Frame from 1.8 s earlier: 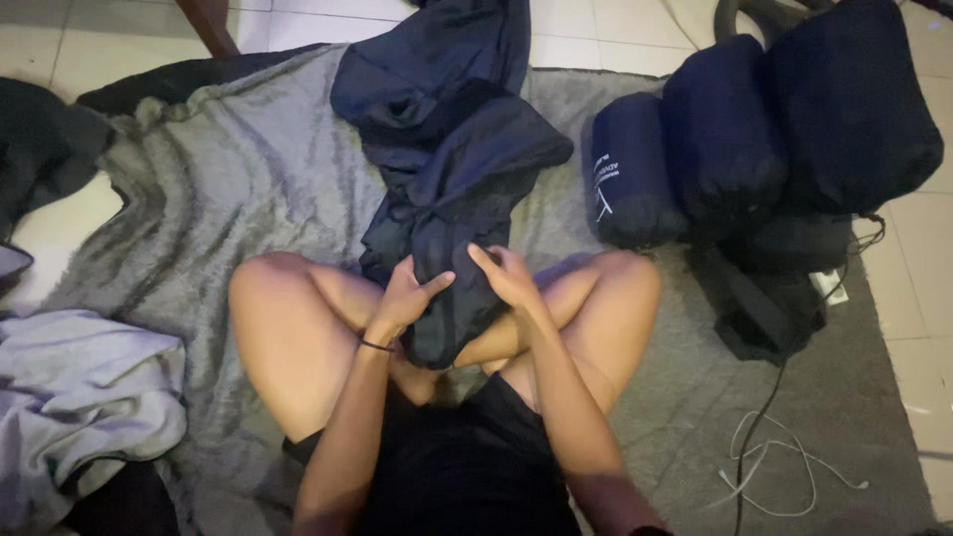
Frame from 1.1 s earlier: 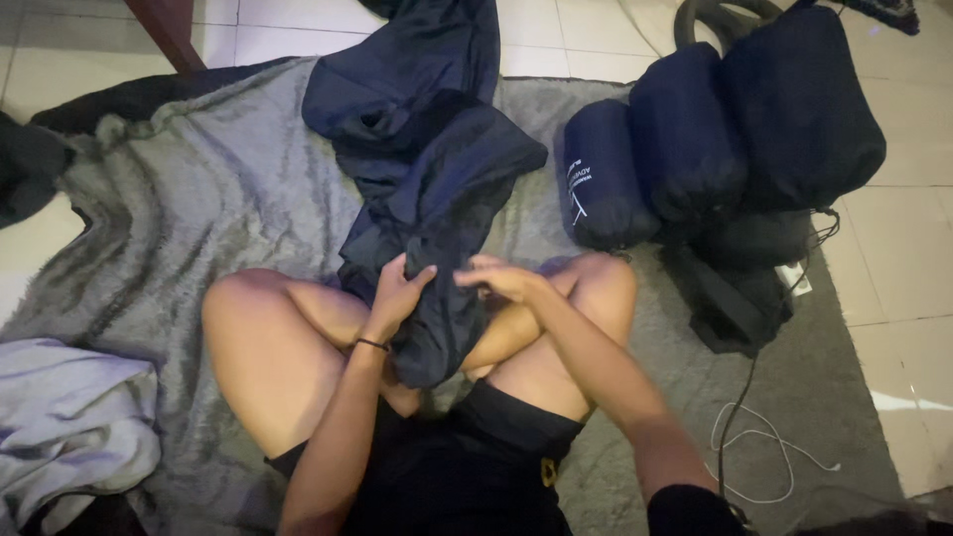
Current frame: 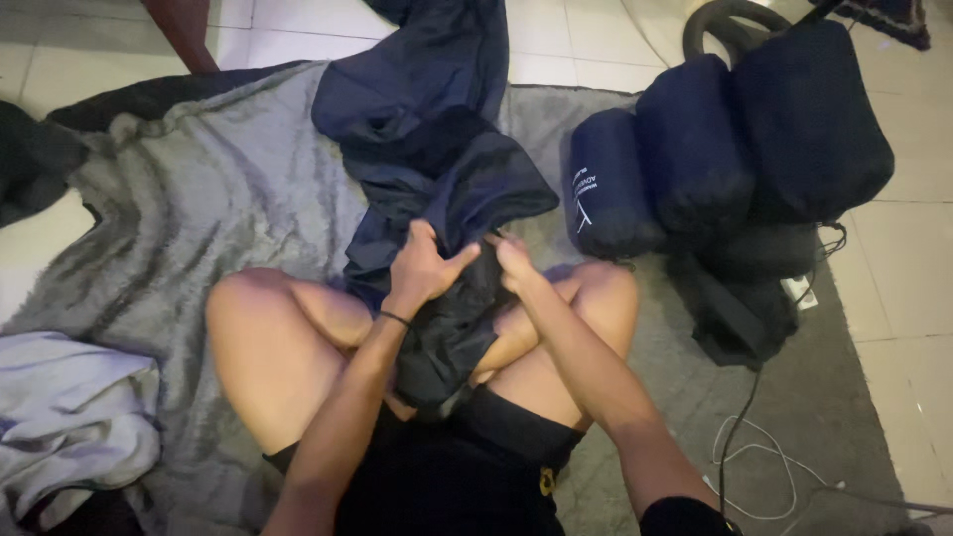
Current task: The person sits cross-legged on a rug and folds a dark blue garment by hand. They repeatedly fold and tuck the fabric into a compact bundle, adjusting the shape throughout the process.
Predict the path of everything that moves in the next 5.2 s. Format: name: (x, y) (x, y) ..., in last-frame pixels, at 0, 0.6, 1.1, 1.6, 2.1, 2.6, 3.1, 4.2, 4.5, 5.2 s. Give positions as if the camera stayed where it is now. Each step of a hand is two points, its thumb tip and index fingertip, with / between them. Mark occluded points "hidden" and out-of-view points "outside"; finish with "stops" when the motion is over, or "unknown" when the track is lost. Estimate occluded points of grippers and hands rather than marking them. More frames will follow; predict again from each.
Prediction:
dark blue garment: (435, 194) (432, 200) (433, 189) (441, 178) (422, 189) stops
left hand: (480, 258)/(435, 247) (445, 240)/(443, 250) (522, 233)/(502, 177) (423, 105)/(421, 109) (454, 279)/(445, 287) (394, 252)/(401, 266) (407, 258)/(404, 265) (399, 226)/(391, 247) (378, 205)/(375, 230) (421, 255)/(415, 249)
right hand: (476, 233)/(481, 229) (482, 222)/(480, 233) (460, 245)/(457, 219) (484, 216)/(514, 210) (488, 218)/(485, 220) (442, 268)/(452, 276) (443, 263)/(462, 277) (450, 265)/(465, 282) (432, 308)/(440, 300) (457, 252)/(461, 275)

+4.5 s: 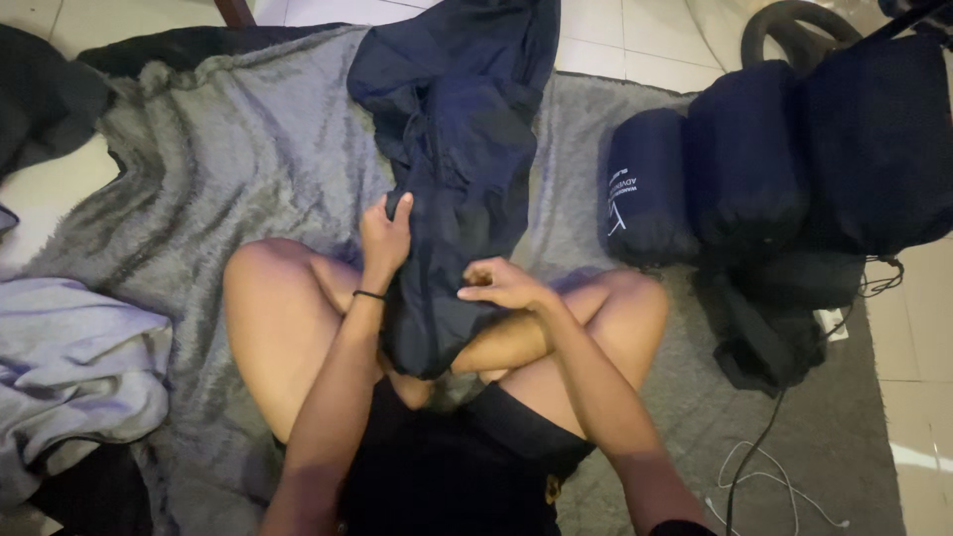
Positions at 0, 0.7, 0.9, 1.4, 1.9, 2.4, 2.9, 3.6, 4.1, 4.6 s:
left hand: (412, 191)/(406, 217) (451, 248)/(444, 240) (440, 241)/(430, 242) (467, 231)/(448, 237) (470, 240)/(467, 238) (442, 241)/(438, 239) (456, 219)/(444, 232) (442, 232)/(437, 236) (436, 206)/(417, 221) (473, 232)/(472, 238)
right hand: (455, 303)/(464, 295) (487, 249)/(487, 272) (482, 235)/(490, 256) (466, 280)/(489, 284) (514, 223)/(515, 249) (540, 217)/(529, 246) (463, 292)/(491, 301) (504, 225)/(510, 263) (468, 272)/(498, 281) (482, 244)/(491, 262)

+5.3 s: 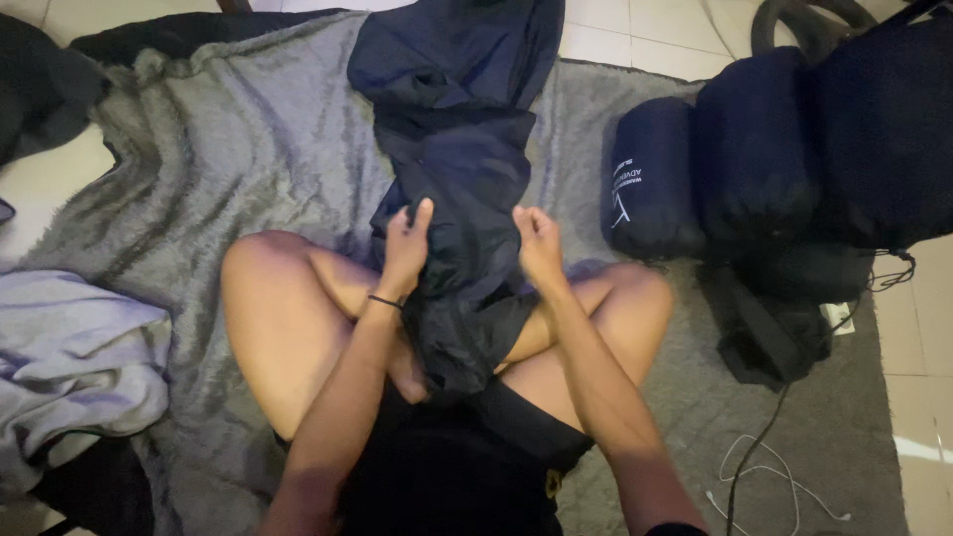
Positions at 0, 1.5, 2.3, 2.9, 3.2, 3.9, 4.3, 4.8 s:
left hand: (434, 196)/(439, 207) (458, 247)/(456, 193) (441, 252)/(440, 175) (468, 219)/(460, 217) (452, 210)/(450, 202) (469, 214)/(466, 218) (431, 206)/(428, 207) (430, 210)/(409, 200)
right hand: (519, 207)/(516, 230) (526, 208)/(525, 235) (493, 231)/(512, 226) (503, 222)/(509, 251) (510, 221)/(530, 213) (512, 217)/(512, 246) (519, 220)/(514, 244) (503, 228)/(516, 236)

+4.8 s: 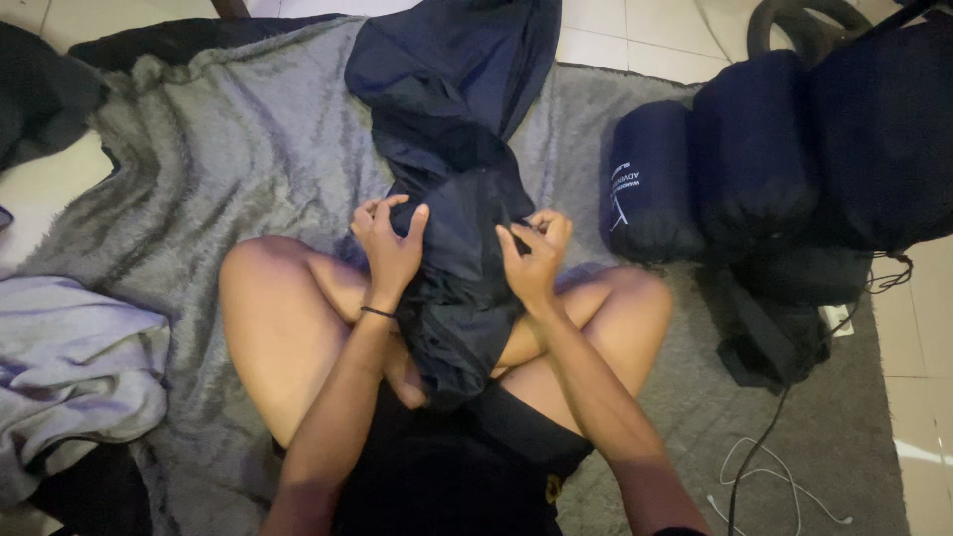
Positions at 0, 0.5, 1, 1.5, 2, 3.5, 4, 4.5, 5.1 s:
left hand: (429, 214)/(408, 205) (475, 243)/(466, 242) (483, 259)/(471, 255) (475, 255)/(462, 245) (470, 240)/(468, 249) (456, 230)/(456, 246) (454, 225)/(454, 239) (450, 222)/(452, 233) (437, 222)/(416, 199)
right hand: (501, 233)/(514, 240) (479, 252)/(497, 256) (484, 245)/(505, 242) (486, 244)/(488, 245) (481, 253)/(482, 252) (479, 246)/(485, 252) (476, 244)/(484, 250) (472, 243)/(480, 249) (501, 229)/(502, 232)

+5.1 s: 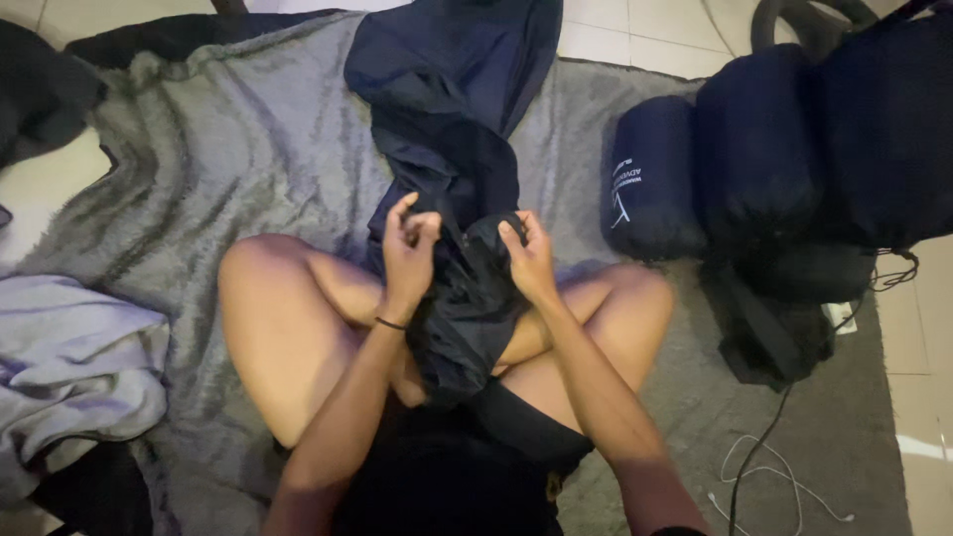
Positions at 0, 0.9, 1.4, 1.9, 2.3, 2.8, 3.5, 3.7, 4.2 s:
dark blue garment: (451, 170) (455, 171) (453, 174) (454, 167) (460, 192) (467, 241) (446, 230) (447, 233) (439, 246)
left hand: (439, 220)/(418, 196) (478, 262)/(479, 239) (440, 265)/(444, 255) (484, 273)/(469, 276) (481, 330)/(469, 338) (213, 527)/(259, 520) (478, 317)/(461, 285) (519, 307)/(503, 286) (500, 360)/(475, 367)
right hand: (503, 227)/(504, 230) (487, 243)/(490, 246) (515, 226)/(511, 231) (494, 242)/(496, 246) (564, 205)/(562, 210) (620, 188)/(617, 194) (528, 248)/(537, 257) (514, 283)/(523, 286) (498, 248)/(505, 258)

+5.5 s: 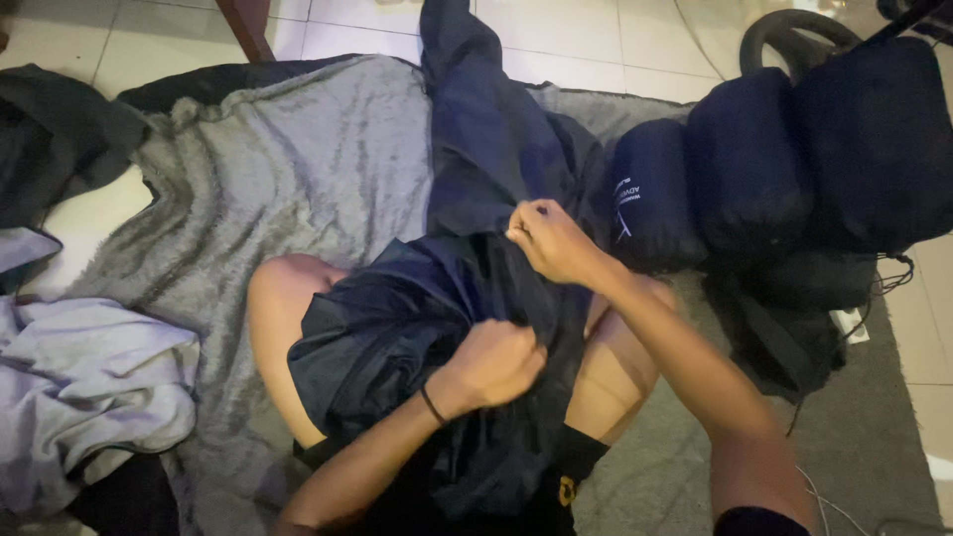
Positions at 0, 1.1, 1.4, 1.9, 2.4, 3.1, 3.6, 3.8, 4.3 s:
dark blue garment: (465, 283) (468, 302) (456, 303) (452, 309) (451, 303) (450, 314) stops
left hand: (544, 360)/(524, 364) (331, 317)/(311, 317) (383, 254)/(356, 215) (519, 240)/(515, 238) (491, 220)/(490, 226) (520, 264)/(516, 258) (521, 270)/(523, 270) (521, 265)/(515, 265) (504, 298)/(501, 252)
right hand: (508, 240)/(518, 240) (642, 141)/(643, 146) (582, 194)/(585, 198) (545, 265)/(552, 215) (545, 276)/(544, 240) (533, 255)/(537, 235) (533, 250)/(537, 228) (534, 250)/(540, 229) (544, 278)/(548, 233)

